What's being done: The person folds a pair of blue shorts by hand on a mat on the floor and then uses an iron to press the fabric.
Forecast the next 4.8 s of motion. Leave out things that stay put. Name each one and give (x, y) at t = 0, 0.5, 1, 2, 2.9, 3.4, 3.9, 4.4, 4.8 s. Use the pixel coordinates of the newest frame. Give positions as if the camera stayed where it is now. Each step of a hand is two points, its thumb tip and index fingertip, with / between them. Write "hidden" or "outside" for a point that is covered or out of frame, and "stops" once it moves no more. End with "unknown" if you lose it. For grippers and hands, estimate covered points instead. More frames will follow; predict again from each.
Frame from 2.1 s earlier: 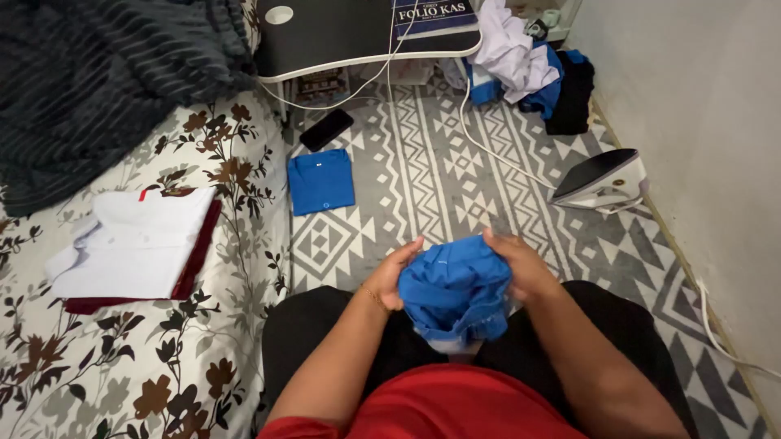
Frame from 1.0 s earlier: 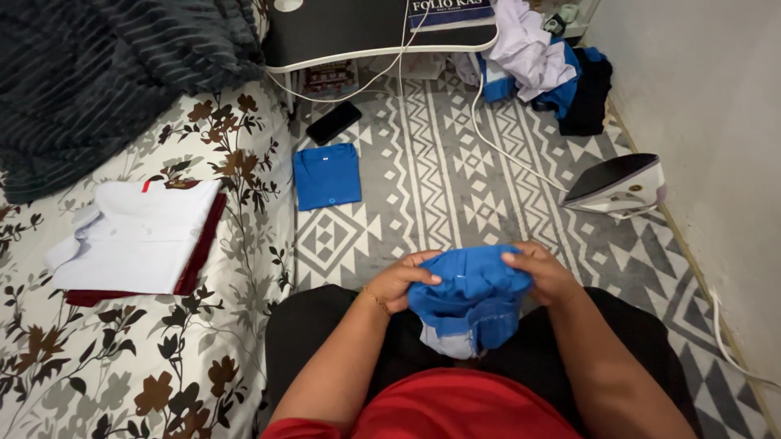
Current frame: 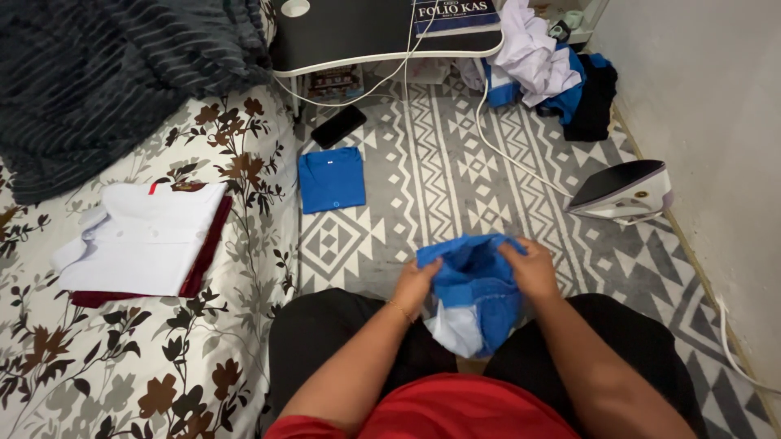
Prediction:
blue shorts with white pocket lining: (472, 293) (435, 279) (405, 251) (364, 215) (466, 279) (453, 244) (462, 254) (464, 244) (467, 224)
left hand: (440, 259)/(445, 258) (407, 252)/(435, 247) (377, 219)/(384, 217) (342, 206)/(341, 203) (460, 259)/(448, 253) (396, 214)/(403, 219) (445, 256)/(434, 241) (428, 254)/(421, 253) (370, 207)/(386, 208)
right hand: (501, 246)/(501, 250) (472, 275)/(467, 265) (440, 231)/(427, 221) (393, 202)/(389, 203) (436, 252)/(434, 245) (516, 219)/(498, 219) (483, 263)/(503, 238) (494, 256)/(499, 233) (547, 222)/(554, 201)

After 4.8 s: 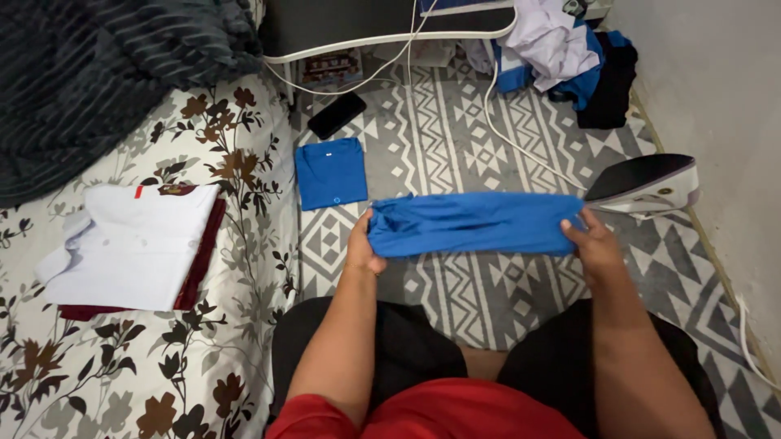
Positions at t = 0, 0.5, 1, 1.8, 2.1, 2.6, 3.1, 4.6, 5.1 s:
blue shorts with white pocket lining: (473, 226) (466, 261) (507, 265) (471, 237) (459, 241) (476, 253) (490, 186) (454, 231) (453, 231)
left hand: (371, 209)/(387, 209) (488, 288)/(490, 259) (519, 344)/(532, 311) (386, 209)/(399, 206) (381, 219)/(388, 209) (450, 295)/(460, 265) (444, 159)/(425, 129) (413, 319)/(426, 302) (411, 295)/(413, 284)
right hand: (560, 224)/(566, 200) (451, 268)/(448, 263) (485, 251)/(477, 244) (560, 208)/(559, 196) (606, 215)/(602, 210) (520, 242)/(512, 223) (628, 122)/(630, 109) (510, 293)/(491, 271) (507, 293)/(498, 275)

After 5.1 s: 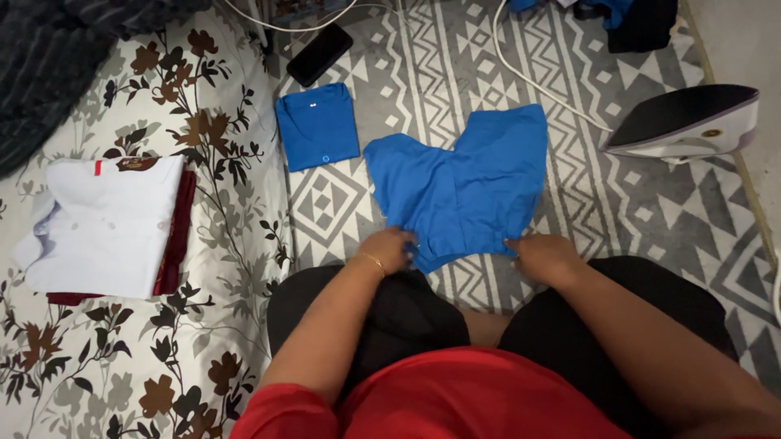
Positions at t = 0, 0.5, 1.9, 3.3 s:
left hand: (410, 263)/(413, 250) (408, 265)/(420, 247) (411, 219)/(413, 223) (424, 216)/(428, 218)
right hand: (517, 262)/(508, 241) (517, 264)/(509, 242) (474, 268)/(480, 266) (445, 225)/(445, 224)

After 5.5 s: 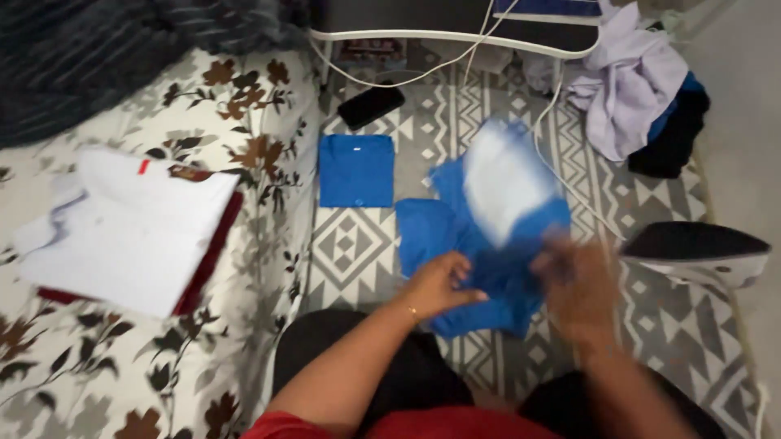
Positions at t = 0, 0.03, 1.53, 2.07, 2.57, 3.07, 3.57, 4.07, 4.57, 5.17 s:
blue shorts with white pocket lining: (506, 207) (494, 226) (379, 238) (384, 241) (573, 398) (526, 373) (553, 343) (585, 294) (546, 325) (537, 358)
left hand: (478, 301)/(462, 277) (486, 312)/(471, 281) (394, 274)/(399, 259) (415, 255)/(401, 244) outside (478, 268)/(482, 283) (468, 274)/(437, 260) (437, 263)/(446, 251) (422, 258)/(447, 266) (442, 285)/(513, 299)
right hand: (553, 256)/(560, 242) (528, 286)/(533, 267) (485, 356)/(488, 342) (476, 347)/(468, 338) (512, 315)/(496, 301) (573, 314)/(550, 306) (588, 338)/(600, 278) (703, 308)/(705, 276) (678, 302)/(698, 281) (513, 344)/(499, 326)

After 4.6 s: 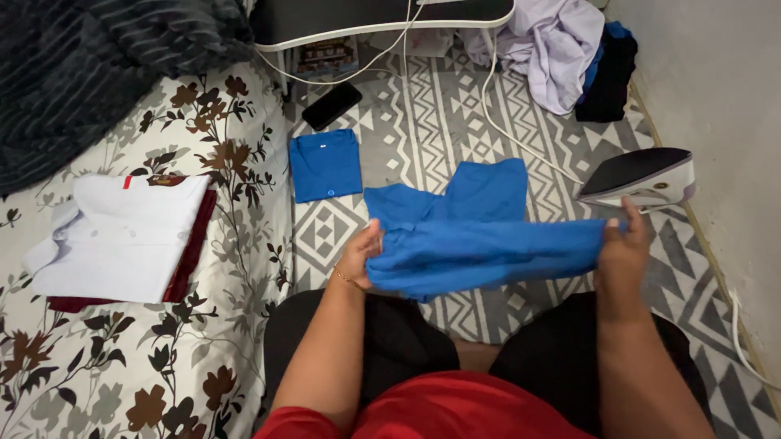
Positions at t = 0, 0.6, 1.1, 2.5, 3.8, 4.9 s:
blue shorts with white pocket lining: (482, 254) (461, 269) (478, 286) (479, 251) (534, 215) (523, 186)
left hand: (377, 222)/(404, 228) (385, 232)/(458, 241) (420, 261)/(481, 286) (454, 303)/(440, 293) (400, 253)/(386, 234) (411, 287)/(411, 258)
right hand: (609, 224)/(623, 202) (469, 285)/(457, 273) (452, 271)/(444, 262) (553, 255)/(554, 248) (579, 212)/(600, 198) (561, 128)/(564, 123)

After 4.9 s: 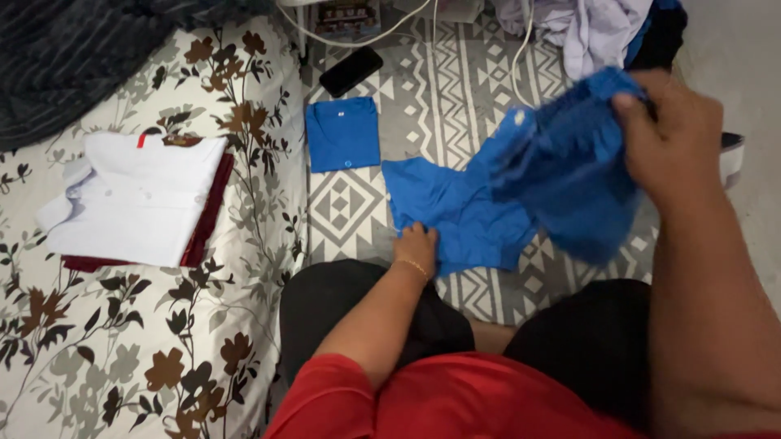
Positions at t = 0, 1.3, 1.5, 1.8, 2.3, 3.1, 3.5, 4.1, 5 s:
blue shorts with white pocket lining: (574, 165) (485, 185) (492, 189) (518, 200) (531, 240) (476, 210) (468, 210) (462, 210) (457, 205)
left hand: (431, 266)/(432, 237) (443, 212)/(432, 210) (429, 197)/(419, 200) (430, 180)/(437, 186) (456, 193)/(454, 157) (420, 233)/(407, 234) (407, 204)/(383, 205) (383, 201)/(385, 175) (384, 186)/(354, 178)
right hand: (625, 101)/(627, 96) (545, 221)/(550, 210) (561, 215)/(567, 206) (601, 192)/(609, 187) (657, 145)/(624, 173) (505, 266)/(533, 273) (506, 245)/(522, 245) (482, 255)/(501, 252) (521, 232)/(539, 238)

